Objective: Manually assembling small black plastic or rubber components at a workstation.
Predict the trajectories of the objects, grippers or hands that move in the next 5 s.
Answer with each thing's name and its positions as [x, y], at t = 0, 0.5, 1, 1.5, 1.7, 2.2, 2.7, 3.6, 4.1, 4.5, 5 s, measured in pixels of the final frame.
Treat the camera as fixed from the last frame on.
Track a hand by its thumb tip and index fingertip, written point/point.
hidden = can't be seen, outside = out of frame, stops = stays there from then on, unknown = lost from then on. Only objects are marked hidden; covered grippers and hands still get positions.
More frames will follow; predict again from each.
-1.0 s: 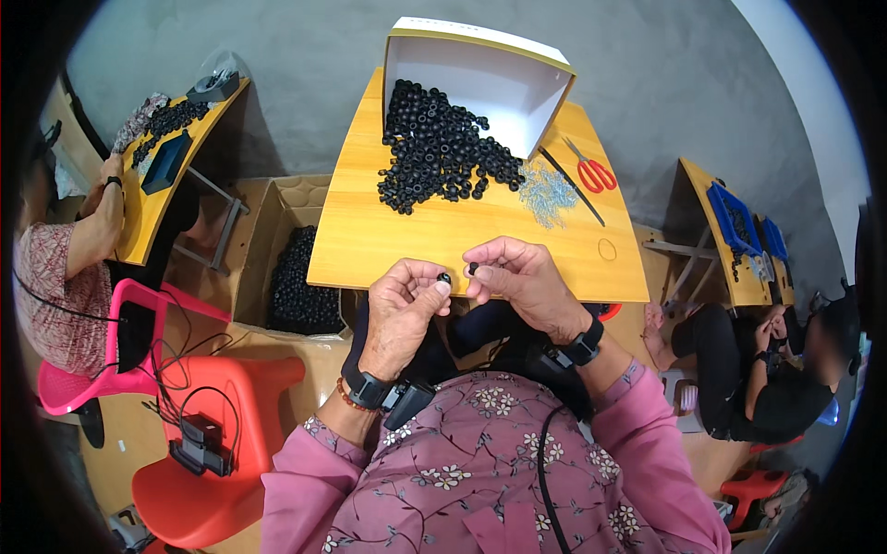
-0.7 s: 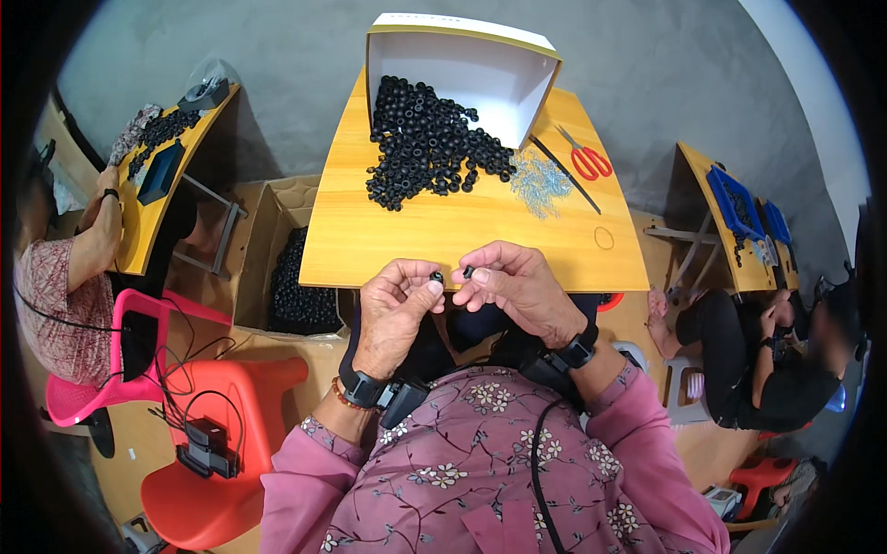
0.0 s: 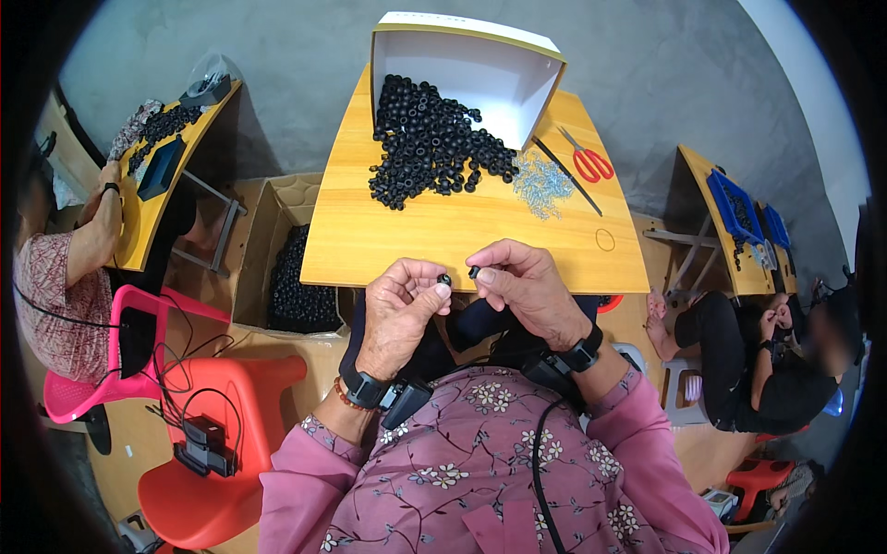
small black plastic shell: [443, 280] [450, 283] [449, 282] [448, 288] [453, 288] [456, 297] [464, 303] [460, 296] [465, 304] [457, 299] [466, 296]
small black plastic insert: [474, 271] [459, 277] [457, 279] [454, 286] [457, 288] [459, 297] [468, 305] [462, 297] [468, 306] [459, 299] [468, 296]
left hand: [444, 286]/[442, 274] [450, 288]/[450, 278] [451, 290]/[448, 279] [450, 293]/[446, 283] [441, 288]/[444, 277] [447, 294]/[453, 284] [455, 297]/[459, 293] [447, 293]/[459, 295] [452, 298]/[467, 300] [444, 291]/[448, 296] [451, 290]/[460, 296]
right hand: [483, 274]/[471, 265] [469, 279]/[457, 270] [470, 282]/[456, 271] [471, 284]/[451, 277] [474, 284]/[456, 278] [470, 292]/[452, 283] [473, 300]/[459, 288] [460, 312]/[471, 294] [467, 319]/[475, 302] [455, 318]/[462, 295] [463, 315]/[483, 292]

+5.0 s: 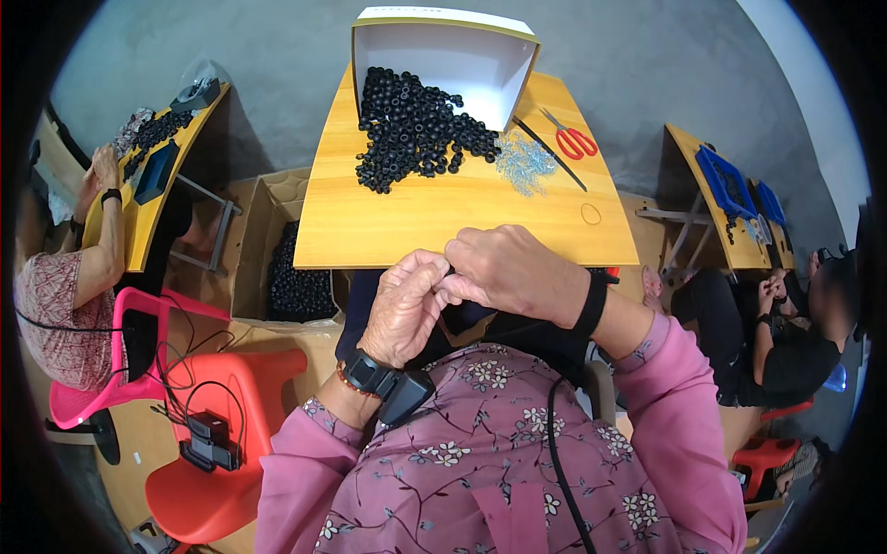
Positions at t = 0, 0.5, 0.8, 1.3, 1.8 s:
small black plastic shell: [450, 270] [445, 256] [436, 254] [257, 238] hidden
small black plastic insert: [452, 270] [447, 256] [439, 254] [258, 238] hidden
left hand: [436, 264]/[445, 270] [434, 257]/[446, 262] [426, 255]/[437, 261] [268, 236]/[256, 233] [292, 232]/[260, 239]
right hand: [448, 288]/[467, 265] [453, 272]/[470, 257] [442, 271]/[459, 258] [474, 215]/[472, 202] [453, 179]/[450, 170]

